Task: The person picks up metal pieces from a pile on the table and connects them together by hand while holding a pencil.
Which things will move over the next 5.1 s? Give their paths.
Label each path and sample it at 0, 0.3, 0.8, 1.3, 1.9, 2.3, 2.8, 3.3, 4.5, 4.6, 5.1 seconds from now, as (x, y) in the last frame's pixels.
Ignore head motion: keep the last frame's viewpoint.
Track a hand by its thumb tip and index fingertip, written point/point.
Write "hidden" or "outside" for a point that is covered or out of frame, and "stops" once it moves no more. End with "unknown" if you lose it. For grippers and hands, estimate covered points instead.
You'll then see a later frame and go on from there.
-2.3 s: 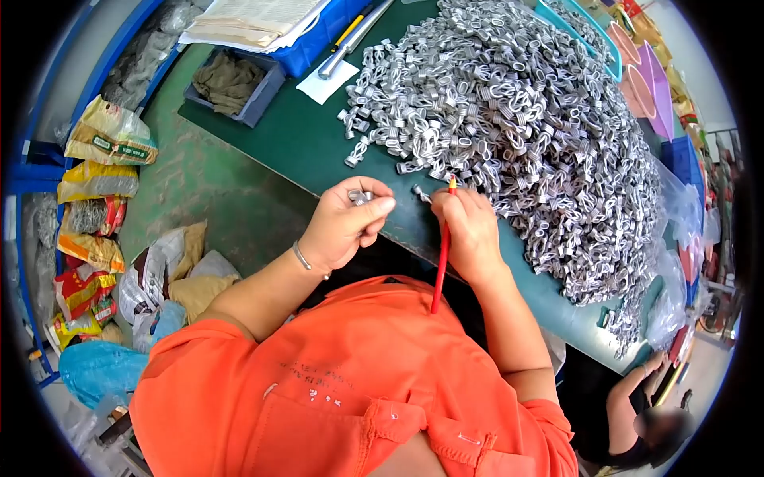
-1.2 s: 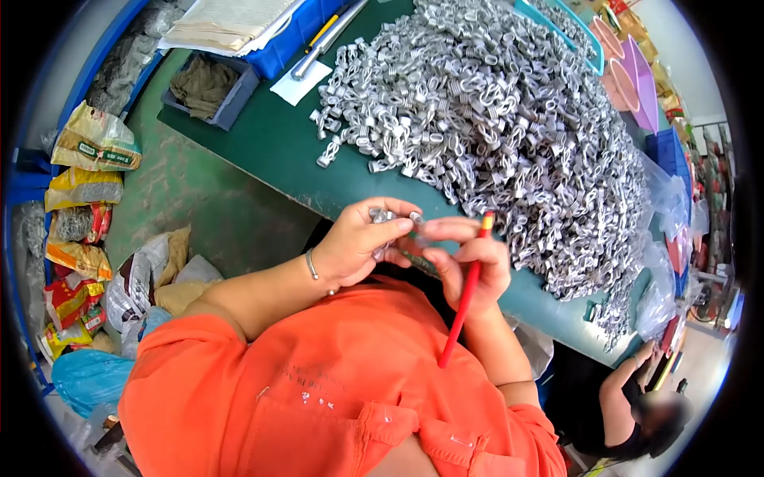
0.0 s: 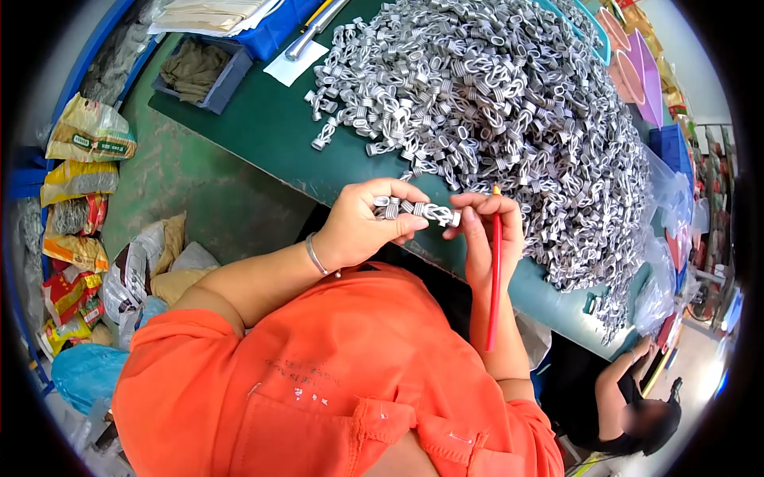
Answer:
red pencil: (495, 272) (495, 269) (482, 280) (477, 282) (426, 232) (465, 253) (487, 261) (475, 268) (556, 399) (547, 383) (531, 322)
bunch of silver metal pieces: (389, 209) (390, 215) (389, 216) (393, 223) (370, 195) (378, 204) (382, 211) (379, 194) (562, 363) (544, 361) hidden
silver knot-shaped metal piece: hidden hidden hidden hidden hidden (429, 198) (429, 217) (431, 199) hidden hidden hidden
left hand: (419, 220)/(422, 203) (423, 230)/(426, 207) (417, 229)/(422, 210) (418, 214)/(428, 207) (350, 156)/(393, 159) (406, 199)/(409, 193) (414, 221)/(416, 201) (397, 182)/(402, 166) (540, 244)/(553, 239) (536, 251)/(548, 247) (501, 249)/(510, 246)
right hand: (467, 210)/(481, 206) (455, 223)/(472, 216) (449, 231)/(483, 224) (436, 237)/(481, 238) (428, 198)/(428, 191) (444, 206)/(471, 211) (447, 217)/(470, 208) (444, 212)/(477, 209) (579, 364)/(578, 356) (562, 364)/(562, 361) (547, 283)/(559, 290)

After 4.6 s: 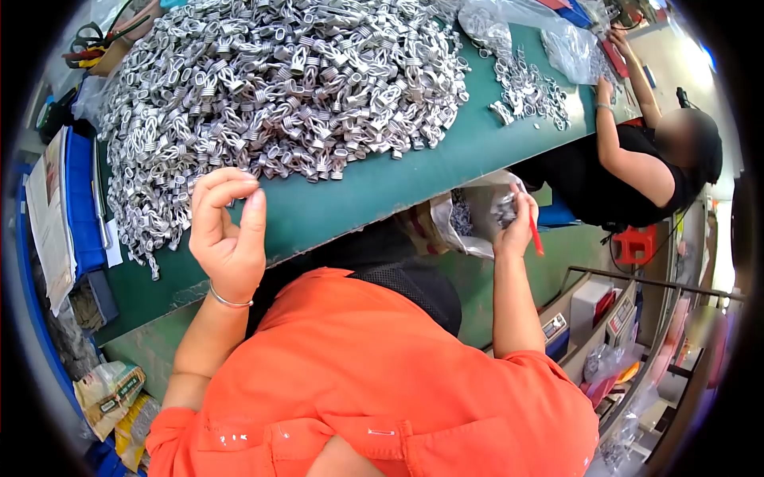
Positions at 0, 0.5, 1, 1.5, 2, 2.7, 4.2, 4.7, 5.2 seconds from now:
red pencil: (532, 224) (378, 226) (370, 232) (396, 262) (383, 282) (341, 209) (282, 200) (302, 230) (299, 267)
bunch of silver metal pieces: hidden hidden hidden hidden hidden hidden (213, 292) (206, 260) (208, 271)
silver knot-shaped metal piece: hidden hidden hidden hidden hidden hidden hidden (239, 222) (238, 249)
left hand: (255, 197)/(249, 185) (252, 221)/(248, 215) (285, 235)/(276, 214) (303, 267)/(300, 250) (305, 283)/(294, 265) (270, 239)/(279, 246) (206, 254)/(208, 252) (227, 253)/(220, 233) (230, 264)/(220, 246)
right hand: (527, 194)/(524, 191) (355, 178)/(363, 172) (338, 179)/(351, 179) (336, 246)/(350, 234) (327, 263)/(349, 245) (332, 181)/(334, 177) (275, 168)/(279, 164) (244, 198)/(265, 193) (252, 244)/(268, 228)

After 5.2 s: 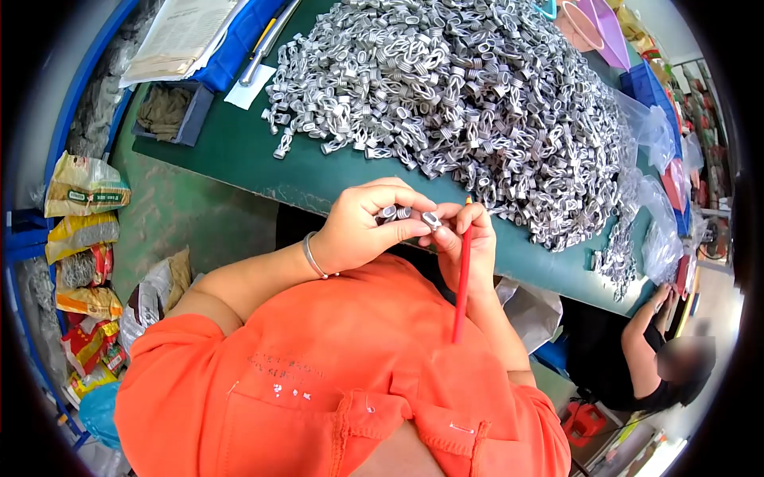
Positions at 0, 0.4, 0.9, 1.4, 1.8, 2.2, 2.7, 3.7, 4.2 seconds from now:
red pencil: (463, 272) (463, 274) (460, 201) (463, 246) (467, 247) (474, 254) (486, 252) (489, 264) (478, 268)
bunch of silver metal pieces: (393, 213) (393, 206) (394, 196) (396, 201) (394, 201) (402, 209) (409, 209) stops
silver knot-shaped metal piece: hidden hidden hidden (443, 198) (445, 204) (446, 207) (429, 210) hidden hidden
left hand: (422, 227)/(428, 208) (417, 218)/(426, 205) (397, 172)/(407, 168) (421, 209)/(423, 204) (420, 209)/(424, 202) (430, 223)/(435, 204) (410, 189)/(424, 185) (430, 219)/(433, 203) (431, 215)/(438, 204)
right hand: (440, 225)/(461, 226) (449, 239)/(490, 245) (471, 179)/(483, 179) (450, 206)/(480, 213) (462, 204)/(483, 209) (459, 215)/(485, 210) (487, 208)/(504, 222) (471, 219)/(492, 222) (463, 234)/(495, 238)

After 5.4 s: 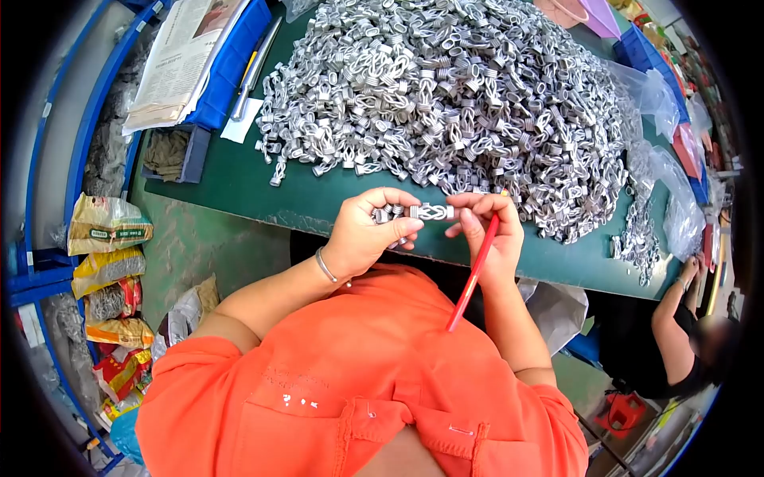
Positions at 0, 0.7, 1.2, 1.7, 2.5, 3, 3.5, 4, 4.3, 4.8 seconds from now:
red pencil: (477, 262) (464, 274) (449, 223) (445, 227) (451, 270) (449, 287) (435, 272) (437, 227) (419, 210) (488, 236)
bunch of silver metal pieces: (388, 216) (392, 228) (378, 228) (384, 225) (384, 231) (351, 240) (372, 236) (346, 226) (343, 228) (353, 206)
silver knot-shaped metal piece: hidden hidden hidden hidden (424, 230) (396, 243) (416, 236) hidden hidden hidden
left hand: (415, 223)/(415, 205) (416, 220)/(423, 209) (396, 199)/(395, 201) (409, 216)/(408, 209) (410, 239)/(412, 221) (380, 247)/(384, 231) (402, 249)/(408, 230) (352, 198)/(362, 193) (364, 210)/(360, 207) (380, 205)/(376, 200)
right hand: (463, 213)/(475, 210) (447, 241)/(480, 241) (450, 200)/(460, 197) (454, 204)/(457, 197) (442, 224)/(457, 224) (430, 234)/(443, 235) (427, 245)/(456, 239) (435, 199)/(450, 206) (418, 187)/(430, 179) (483, 167)/(509, 176)

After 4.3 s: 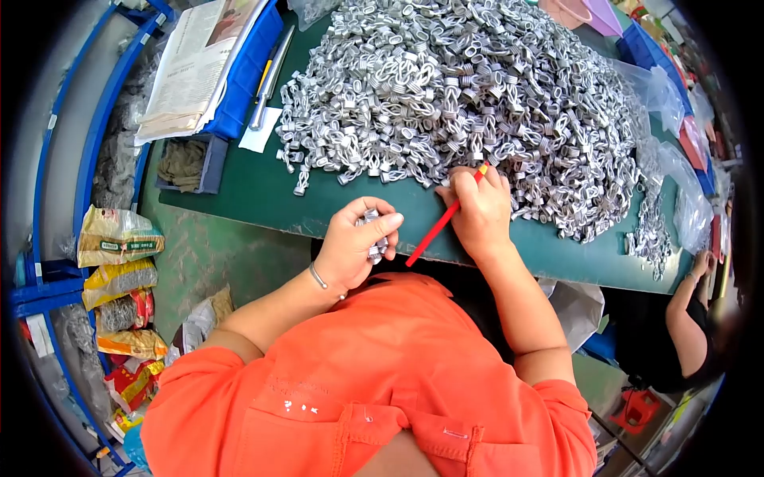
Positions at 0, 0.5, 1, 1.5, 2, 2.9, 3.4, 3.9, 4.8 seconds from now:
red pencil: (446, 216) (517, 239) (501, 237) (487, 235) (458, 223) (480, 277) (464, 281) (448, 222) (475, 265)
bunch of silver metal pieces: (374, 236) (382, 214) (373, 221) (379, 217) (384, 216) (389, 234) (388, 230) (373, 229) (390, 230)
left hand: (394, 217)/(390, 214) (409, 211)/(404, 207) (399, 217)/(397, 215) (405, 217)/(402, 214) (408, 219)/(406, 215) (416, 241)/(420, 225) (413, 237)/(421, 222) (381, 207)/(389, 206) (418, 236)/(418, 219)
right hand: (444, 193)/(457, 185) (510, 172)/(535, 180) outside (476, 206)/(495, 201) (455, 196)/(471, 192) (449, 235)/(466, 229) (444, 250)/(483, 252) (444, 196)/(460, 195) (437, 234)/(458, 227)

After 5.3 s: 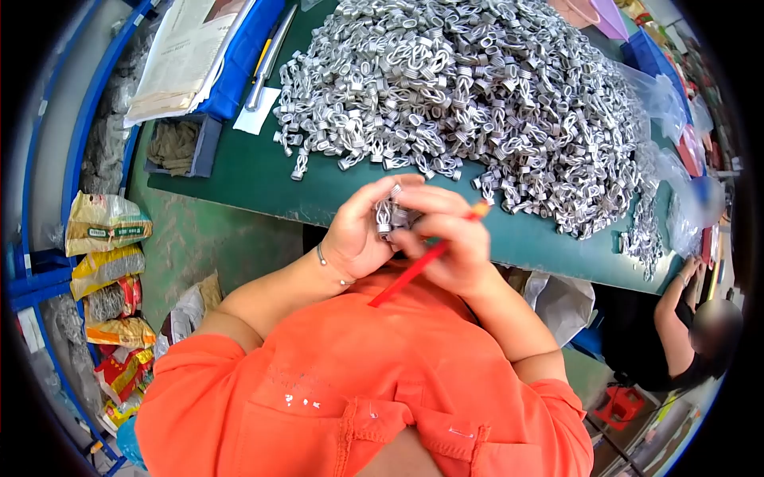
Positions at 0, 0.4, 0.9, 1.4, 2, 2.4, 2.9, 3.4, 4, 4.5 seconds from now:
red pencil: (427, 255) (392, 230) (475, 214) (619, 338) (593, 305) (581, 312) (367, 215) (482, 244) (473, 230) (486, 247)
bunch of silver metal pieces: (390, 217) (373, 200) (480, 166) (610, 313) hidden hidden hidden hidden hidden hidden
silver knot-shaped metal piece: hidden hidden hidden hidden hidden hidden hidden hidden (454, 191) (454, 220)
left hand: (381, 179)/(416, 181) (345, 143)/(428, 163) (423, 132)/(491, 168) (435, 147)/(474, 161) (299, 149)/(291, 130) (340, 190)/(318, 156) (354, 210)/(333, 157) (394, 200)/(391, 179) (409, 212)/(414, 196) (438, 232)/(436, 215)
right hand: (404, 237)/(422, 229) (378, 210)/(385, 191) (470, 160)/(487, 151) (626, 308)/(628, 306) (586, 306)/(587, 307) (599, 261)/(600, 262) (354, 197)/(349, 179) (474, 207)/(478, 205) (476, 205)/(474, 202) (478, 205)/(492, 203)

